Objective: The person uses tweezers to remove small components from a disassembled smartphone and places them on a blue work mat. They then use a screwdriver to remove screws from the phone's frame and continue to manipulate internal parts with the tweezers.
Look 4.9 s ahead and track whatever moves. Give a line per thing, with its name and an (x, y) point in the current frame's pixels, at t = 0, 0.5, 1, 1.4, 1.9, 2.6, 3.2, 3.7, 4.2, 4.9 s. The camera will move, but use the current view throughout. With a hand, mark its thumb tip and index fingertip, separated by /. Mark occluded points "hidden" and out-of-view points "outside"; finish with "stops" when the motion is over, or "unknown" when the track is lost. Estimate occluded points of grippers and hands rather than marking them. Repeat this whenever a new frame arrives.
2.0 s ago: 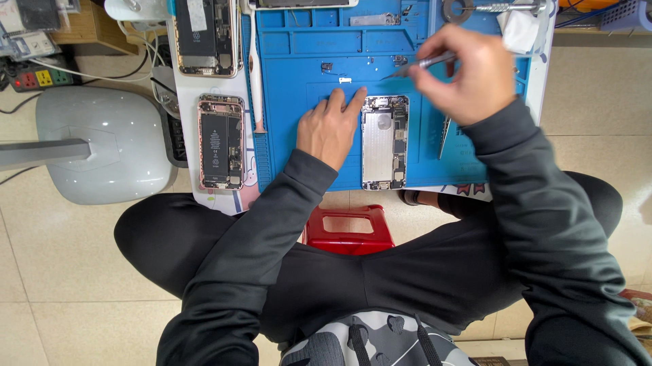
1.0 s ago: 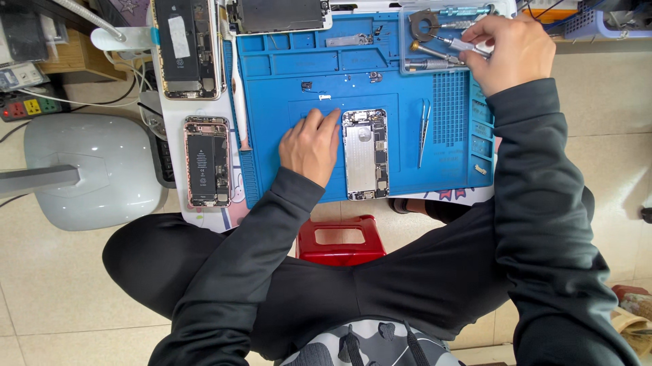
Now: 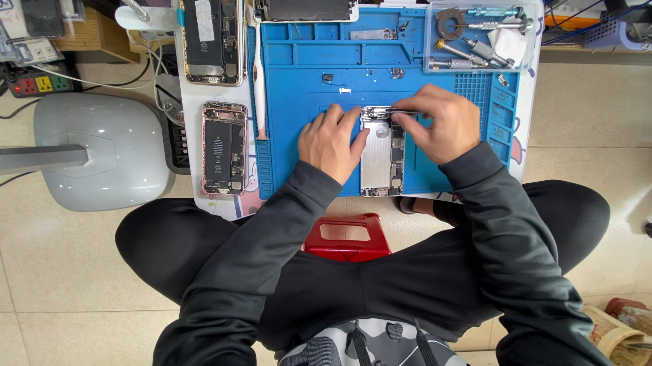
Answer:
curved metal tweezers: (404, 112) (404, 112) (375, 92) (331, 81) (347, 76) (423, 90) (400, 95) (397, 95) (350, 83) (354, 84)
left hand: (366, 130)/(358, 112) (366, 130)/(358, 112) (368, 141)/(357, 111) (366, 140)/(351, 122) (367, 141)/(355, 113) (310, 81)/(307, 75) (315, 77)/(313, 77) (311, 92)/(307, 82) (309, 110)/(298, 89) (308, 107)/(298, 96)
right hand: (399, 111)/(396, 107) (395, 109)/(391, 107) (374, 91)/(373, 86) (336, 77)/(332, 73) (344, 75)/(344, 70) (400, 96)/(400, 84) (385, 96)/(381, 93) (384, 96)/(380, 94) (335, 80)/(332, 80) (336, 81)/(337, 77)

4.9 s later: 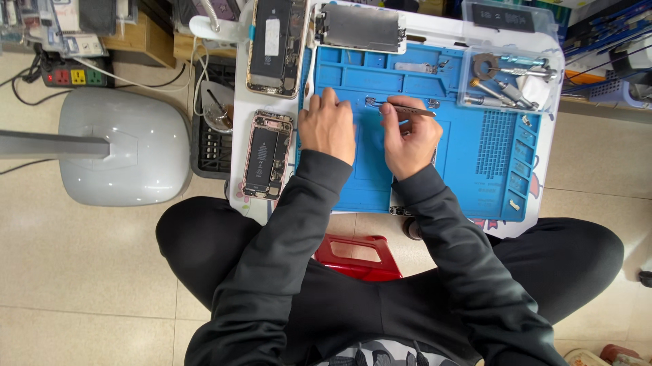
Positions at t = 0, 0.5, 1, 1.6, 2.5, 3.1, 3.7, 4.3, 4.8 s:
curved metal tweezers: (405, 109) (482, 155) (463, 159) (463, 159) (463, 159) (463, 159) hidden hidden hidden
silver knurled screwdriver with round cap: (531, 71) (531, 71) (531, 71) (527, 73) (489, 141) (475, 128) (446, 128) (444, 125) (433, 133)
left hand: (350, 126)/(344, 115) (402, 153)/(395, 138) (414, 165)/(411, 135) (416, 169)/(412, 136) (413, 179)/(407, 143) stops
right hand: (388, 104)/(389, 101) (480, 148)/(476, 143) (499, 120)/(491, 115) (532, 74)/(534, 66) (497, 133)/(510, 122) (482, 127)/(476, 91) (429, 128)/(435, 129) (428, 124)/(431, 128) (421, 131)/(430, 121)

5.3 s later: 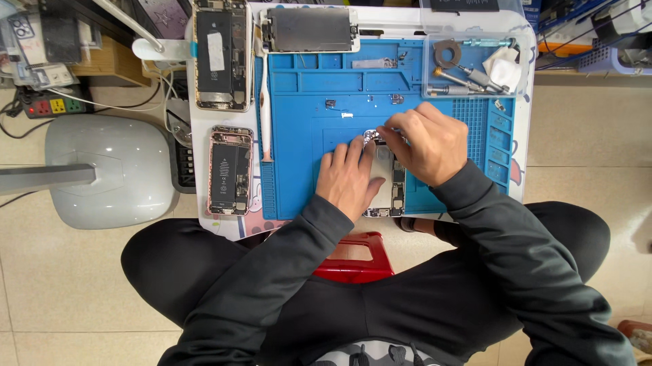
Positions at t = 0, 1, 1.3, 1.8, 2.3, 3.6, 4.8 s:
silver knurled screwdriver with round cap: (392, 130) (381, 136) (380, 135) (385, 134) (385, 135) (441, 110) (504, 60)
left hand: (382, 181)/(370, 145) (383, 178)/(372, 145) (382, 180)/(370, 146) (382, 179)/(371, 145) (381, 181)/(372, 146) (373, 144)/(373, 143) (376, 143)/(376, 141)
right hand: (384, 127)/(389, 125) (380, 136)/(382, 140) (381, 130)/(382, 130) (389, 130)/(385, 122) (393, 130)/(388, 129) (447, 99)/(455, 93) (511, 60)/(506, 53)

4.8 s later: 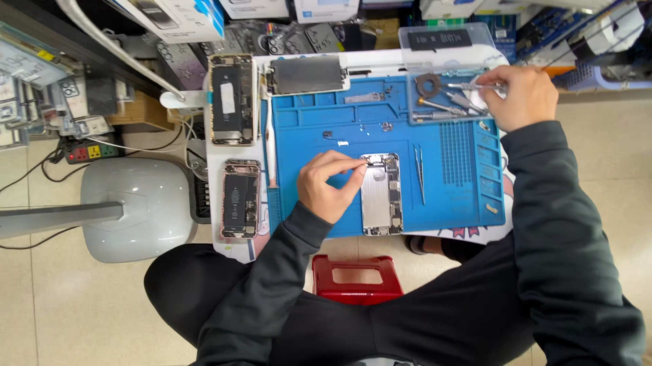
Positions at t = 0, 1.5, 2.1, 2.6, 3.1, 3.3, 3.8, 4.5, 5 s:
curved metal tweezers: (420, 175) (420, 154) (419, 170) (413, 173) (413, 174) (412, 175) (409, 176) (365, 145) (349, 147)
left hand: (364, 166)/(364, 163) (362, 163)/(360, 159) (362, 167)/(362, 163) (363, 166)/(364, 162) (361, 165)/(361, 160) (361, 165)/(361, 160) (362, 167)/(361, 163) (402, 230)/(392, 217) (385, 225)/(382, 215)
right hand: (485, 87)/(480, 81) (400, 159)/(404, 155) (385, 166)/(383, 169) (382, 168)/(379, 174) (383, 168)/(380, 174) (384, 169)/(381, 175) (381, 171)/(381, 179) (346, 144)/(345, 141) (336, 145)/(332, 143)

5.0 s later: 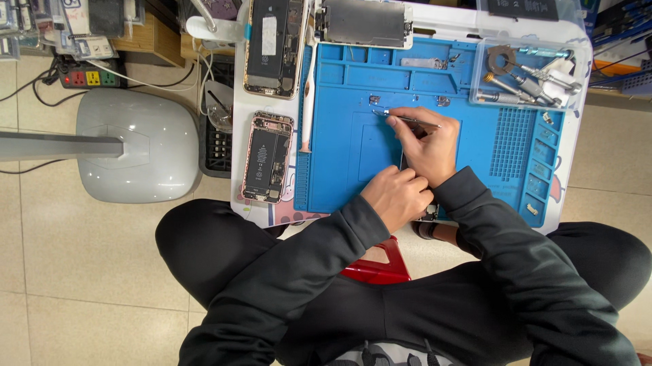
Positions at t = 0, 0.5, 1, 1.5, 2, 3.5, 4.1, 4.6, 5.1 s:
open silver phone housing without battery: (420, 175) (420, 175) (420, 175) (420, 175) (420, 175) (420, 175) (420, 176) (433, 168) (434, 165)
curved metal tweezers: (410, 119) (470, 118) (514, 166) (494, 152) stops
left hand: (418, 209)/(418, 199) (420, 211)/(418, 195) (436, 185)/(429, 143) (431, 187)/(423, 142) (426, 182)/(421, 148) (423, 176)/(415, 143) (402, 223)/(423, 189) (428, 207)/(438, 197) (430, 196)/(443, 189)
right hand: (393, 114)/(389, 110) (426, 111)/(428, 103) (469, 171)/(477, 145) (458, 175)/(464, 154) (446, 145)/(446, 143) (466, 135)/(467, 133) (455, 138)/(454, 140) (459, 134)/(453, 135) (458, 135)/(453, 135)

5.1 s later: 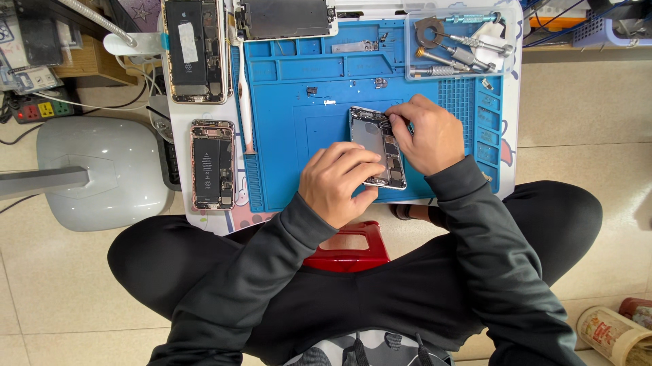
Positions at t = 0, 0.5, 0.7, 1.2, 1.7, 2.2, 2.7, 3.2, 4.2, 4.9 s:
open silver phone housing without battery: (377, 147) (356, 151) (351, 151) (359, 142) (349, 134) (369, 130) (370, 122) stops
lavender-grey precision screwdriver: (464, 56) (464, 56) (464, 56) (464, 56) (465, 56) (459, 78) (418, 137) (383, 137) (371, 140) (368, 134)
left hand: (371, 179)/(380, 171) (359, 164)/(362, 134) (385, 176)/(320, 104) (355, 150)/(349, 133) (345, 136)/(342, 124) (354, 147)/(347, 122) (350, 136)/(347, 121) stops
right hand: (393, 114)/(390, 114) (383, 163)/(378, 155) (367, 164)/(374, 161) (393, 136)/(394, 137) (470, 58)/(481, 50) (473, 74)/(484, 74) (410, 128)/(420, 127) (372, 133)/(385, 134) (363, 138)/(369, 129) (369, 133)/(362, 129)

